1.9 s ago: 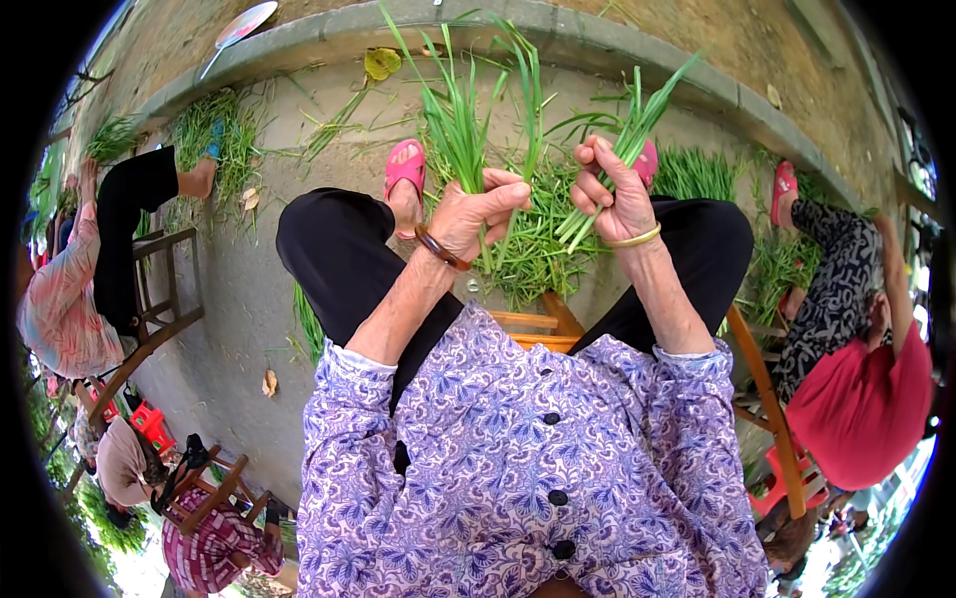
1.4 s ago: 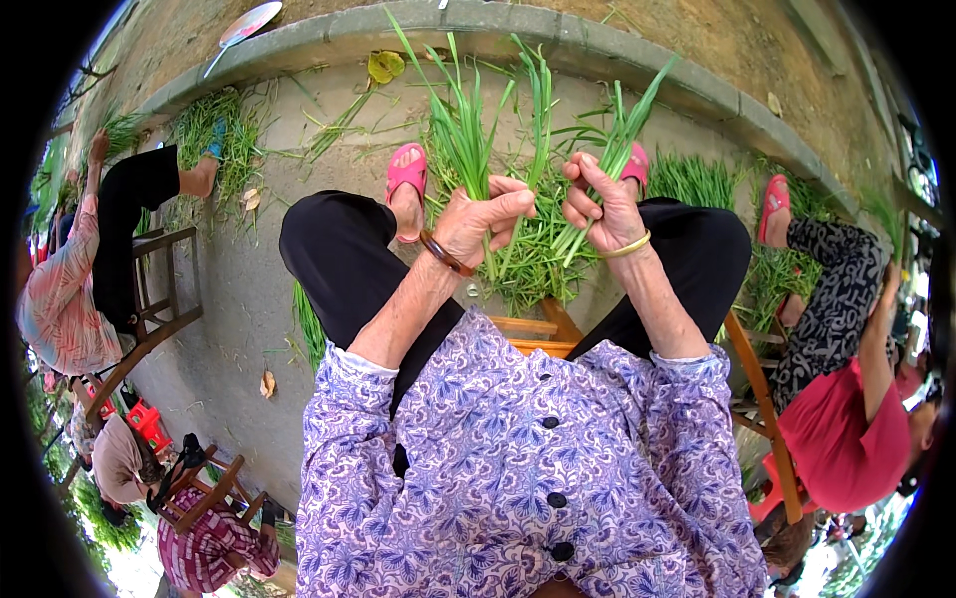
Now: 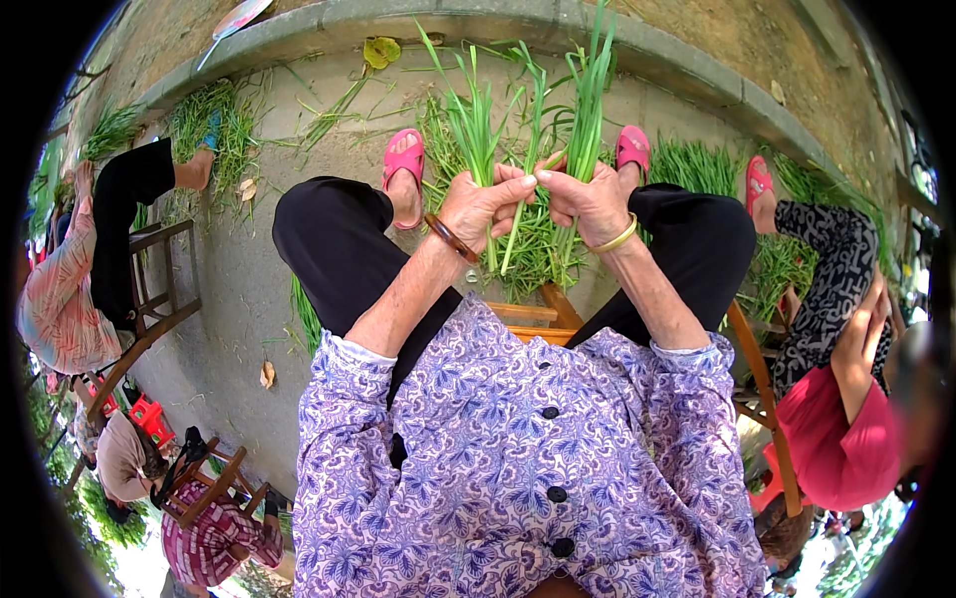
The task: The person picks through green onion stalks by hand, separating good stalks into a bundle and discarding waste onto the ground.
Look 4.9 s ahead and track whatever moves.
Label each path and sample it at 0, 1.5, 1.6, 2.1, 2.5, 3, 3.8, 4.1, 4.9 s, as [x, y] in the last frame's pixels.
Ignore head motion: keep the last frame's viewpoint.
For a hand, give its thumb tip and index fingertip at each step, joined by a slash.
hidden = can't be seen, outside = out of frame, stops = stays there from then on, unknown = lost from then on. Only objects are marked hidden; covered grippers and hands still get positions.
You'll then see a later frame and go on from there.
bunch of green onion stalks: [478, 147] [447, 136] [443, 136] [435, 129] [445, 133] [486, 137] [503, 146] [503, 147] [487, 143]
left hand: [528, 180]/[527, 183] [491, 149]/[493, 152] [485, 146]/[487, 149] [479, 131]/[483, 141] [490, 139]/[494, 143] [536, 166]/[532, 169] [550, 185]/[545, 183] [554, 195]/[550, 195] [523, 158]/[527, 174]
right hand: [546, 173]/[548, 174] [557, 157]/[566, 167] [562, 156]/[568, 168] [578, 157]/[572, 162] [585, 149]/[575, 164] [559, 160]/[548, 178] [566, 153]/[566, 156] [568, 152]/[554, 154] [576, 149]/[561, 157]

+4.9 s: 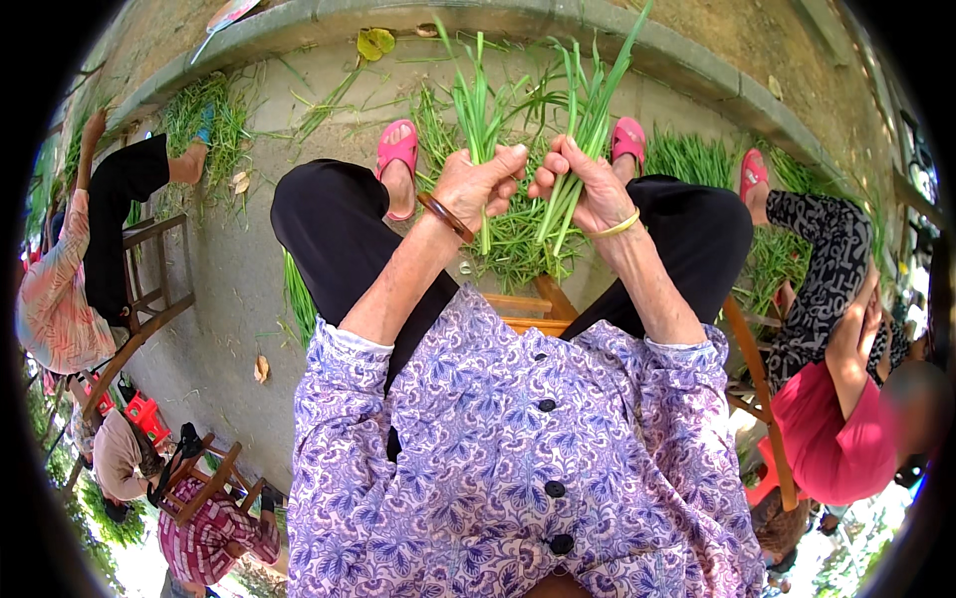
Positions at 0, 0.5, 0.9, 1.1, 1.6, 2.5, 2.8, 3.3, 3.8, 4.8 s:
bunch of green onion stalks: [481, 132] [453, 121] [464, 116] [461, 117] [459, 124] [478, 122] [489, 120] [512, 117] [428, 108] [443, 122]
bunch of green onion stalks: [584, 144] [563, 150] [547, 154] [549, 155] [556, 153] [563, 151] [561, 149] [563, 151] [578, 146] [629, 137]
left hand: [518, 147]/[522, 164] [507, 131]/[503, 128] [514, 131]/[508, 134] [507, 127]/[508, 133] [509, 124]/[523, 141] [528, 151]/[527, 152] [540, 166]/[533, 165] [524, 163]/[521, 161] [459, 112]/[466, 126] [459, 109]/[489, 117]
right hand: [571, 139]/[556, 146] [553, 159]/[535, 168] [536, 172]/[519, 186] [543, 168]/[524, 181] [557, 161]/[534, 172] [555, 158]/[538, 168] [551, 160]/[528, 168] [540, 162]/[536, 178] [579, 142]/[562, 155] [641, 144]/[626, 134]

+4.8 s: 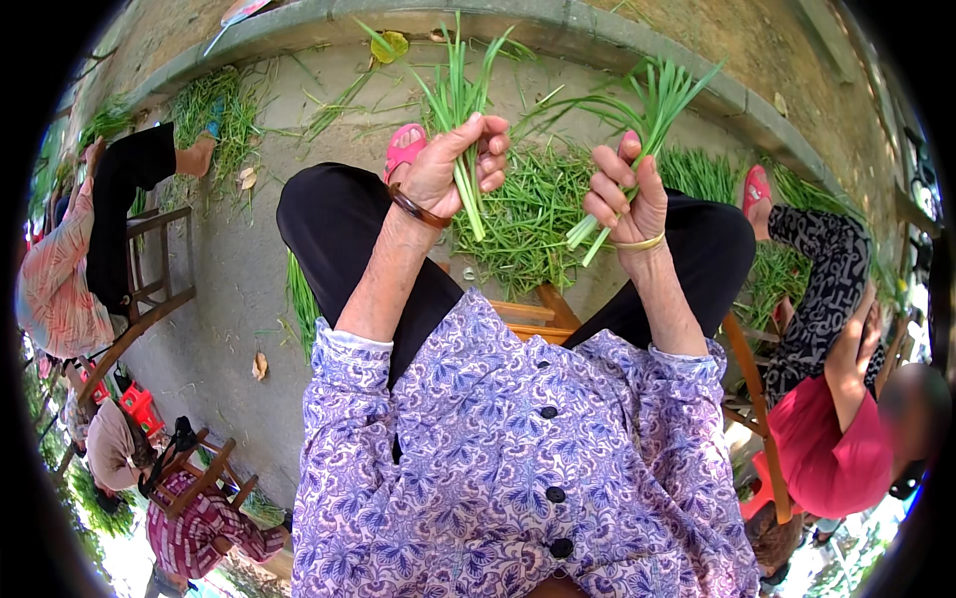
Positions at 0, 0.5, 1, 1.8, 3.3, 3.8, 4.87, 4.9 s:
bunch of green onion stalks: [459, 127] [478, 133] [497, 138] [507, 145] [468, 127] [471, 128] [478, 128] [478, 128]
bunch of green onion stalks: [639, 149] [613, 158] [586, 162] [576, 163] [584, 166] [588, 167] [571, 167] [571, 167]
left hand: [475, 115]/[503, 124] [494, 125]/[510, 143] [513, 129]/[526, 155] [523, 131]/[551, 147] [509, 143]/[512, 134] [512, 147]/[517, 141] stops
right hand: [650, 157]/[637, 147] [597, 151]/[577, 155] [551, 175]/[539, 175] [537, 185]/[537, 177] [559, 170]/[536, 176] [561, 168]/[540, 175] [540, 191]/[519, 192] [539, 191]/[520, 191]

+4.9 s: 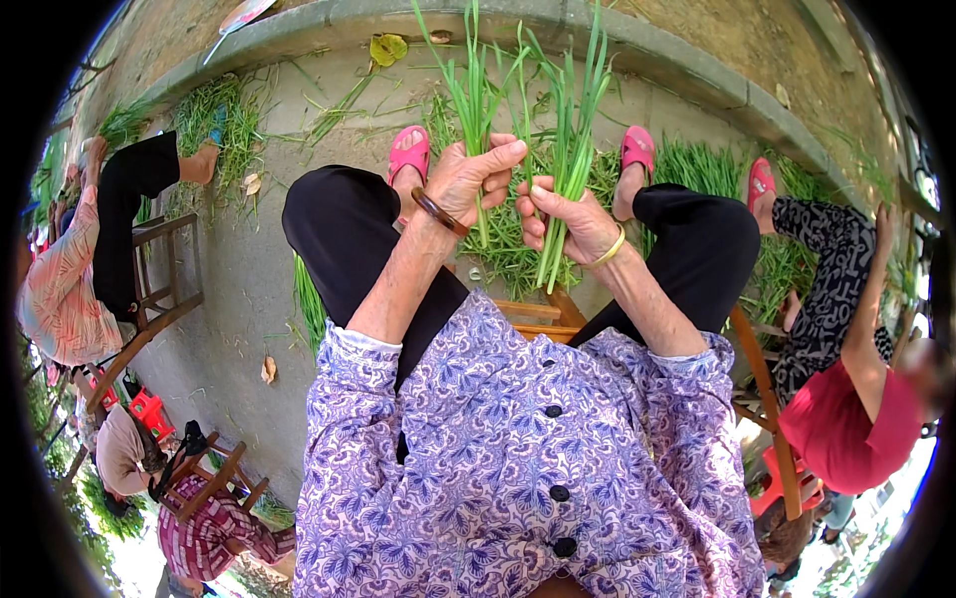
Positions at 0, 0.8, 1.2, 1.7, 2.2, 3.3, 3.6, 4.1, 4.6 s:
bunch of green onion stalks: [476, 129] [474, 130] [481, 129] [479, 131] [478, 132] [441, 122] [451, 128] [520, 143] [531, 153]
bunch of green onion stalks: [571, 164] [577, 166] [579, 167] [579, 170] [577, 168] [586, 163] [605, 158] [598, 168] [599, 166]
left hand: [518, 147]/[514, 146] [523, 152]/[515, 145] [528, 153]/[517, 148] [519, 152]/[514, 150] [518, 152]/[515, 148] [484, 129]/[478, 133] [483, 128]/[481, 142] [557, 188]/[543, 185] [562, 203]/[550, 199]
right hand: [539, 190]/[520, 190] [541, 184]/[529, 186] [540, 185]/[533, 185] [546, 176]/[537, 180] [545, 178]/[541, 180] [573, 163]/[564, 167] [594, 148]/[582, 151] [571, 156]/[563, 156] [588, 148]/[569, 145]

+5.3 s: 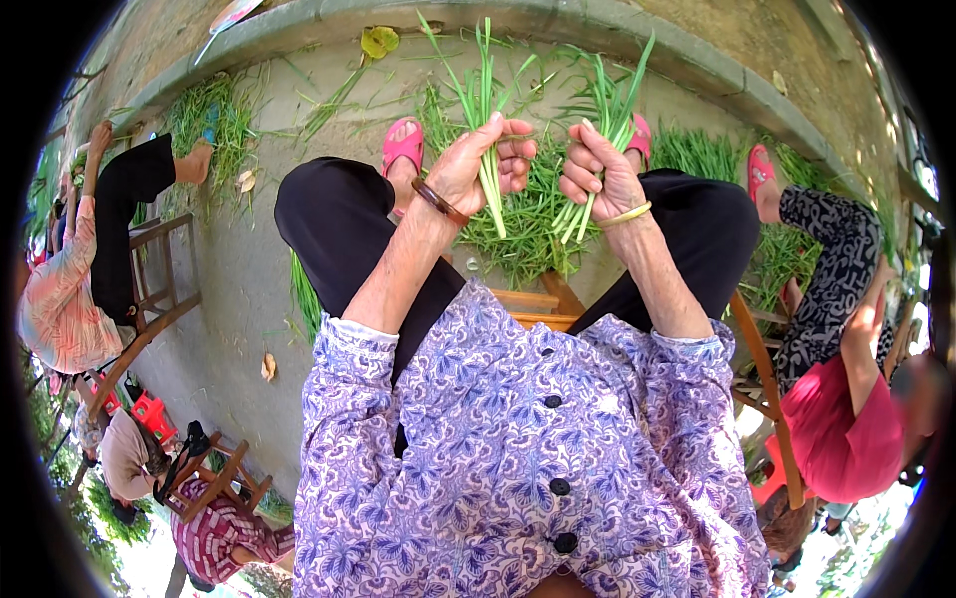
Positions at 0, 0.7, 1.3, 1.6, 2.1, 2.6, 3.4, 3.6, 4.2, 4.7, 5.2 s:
bunch of green onion stalks: [482, 129] [504, 127] [426, 109] [438, 112] [465, 114] [470, 110] [477, 103] [476, 103] [440, 111] [470, 108] [468, 116]
bunch of green onion stalks: [608, 138] [573, 145] [594, 147] [588, 144] [576, 147] [578, 143] [567, 124] [560, 123] [599, 131] [563, 145] [570, 147]
left hand: [493, 114]/[525, 128] [517, 120]/[547, 131] [441, 89]/[473, 99] [485, 110]/[495, 111] [514, 131]/[510, 132] [517, 133]/[515, 141] [519, 138]/[518, 137] [516, 135]/[517, 137] [480, 110]/[481, 113] [513, 131]/[508, 125] [513, 135]/[508, 131]
right hand: [592, 124]/[574, 134] [530, 167]/[523, 158] [556, 156]/[552, 144] [548, 162]/[538, 156] [539, 164]/[534, 159] [545, 160]/[536, 162] [537, 151]/[538, 167] [533, 149]/[535, 164] [561, 141]/[554, 144] [530, 176]/[522, 176] [550, 147]/[527, 155]

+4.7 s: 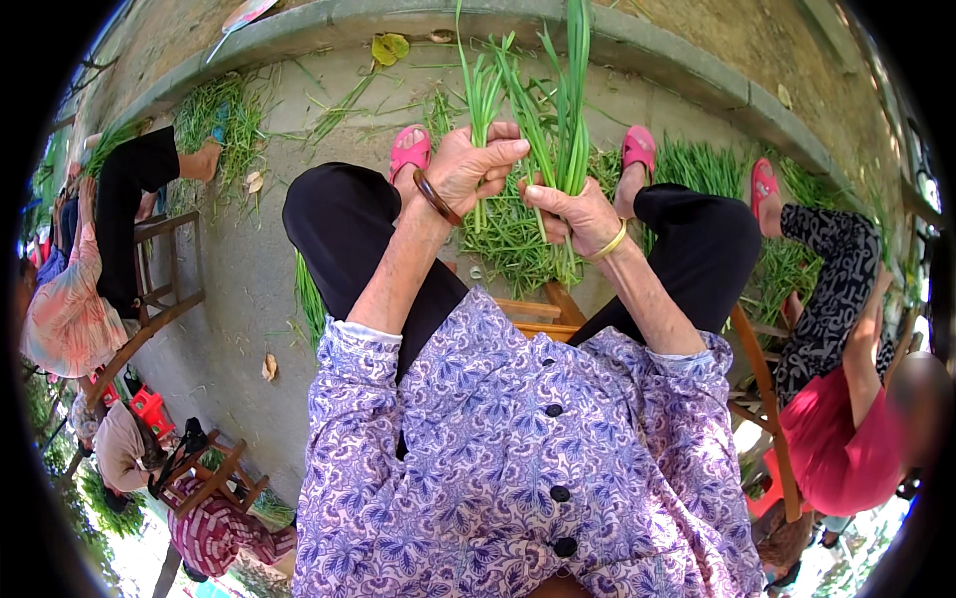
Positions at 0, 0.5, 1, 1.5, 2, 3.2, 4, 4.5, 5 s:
bunch of green onion stalks: [480, 120] [477, 127] [495, 129] [493, 124] [476, 128] [487, 130] [492, 135] [520, 136] [501, 141]
bunch of green onion stalks: [569, 158] [576, 160] [569, 159] [578, 153] [590, 151] [574, 152] [570, 162] stops
left hand: [521, 143]/[516, 137] [520, 147]/[515, 143] [537, 164]/[527, 162] [511, 127]/[523, 150] [480, 111]/[510, 126] [496, 115]/[524, 132] [535, 152]/[536, 155] [552, 182]/[545, 172] [541, 162]/[536, 167]
right hand: [536, 188]/[529, 188] [556, 160]/[533, 167] [549, 166]/[526, 175] [568, 148]/[544, 165] [572, 146]/[567, 159] [563, 157]/[534, 150] [592, 135]/[538, 146] [586, 136]/[537, 165] [581, 137]/[543, 162]

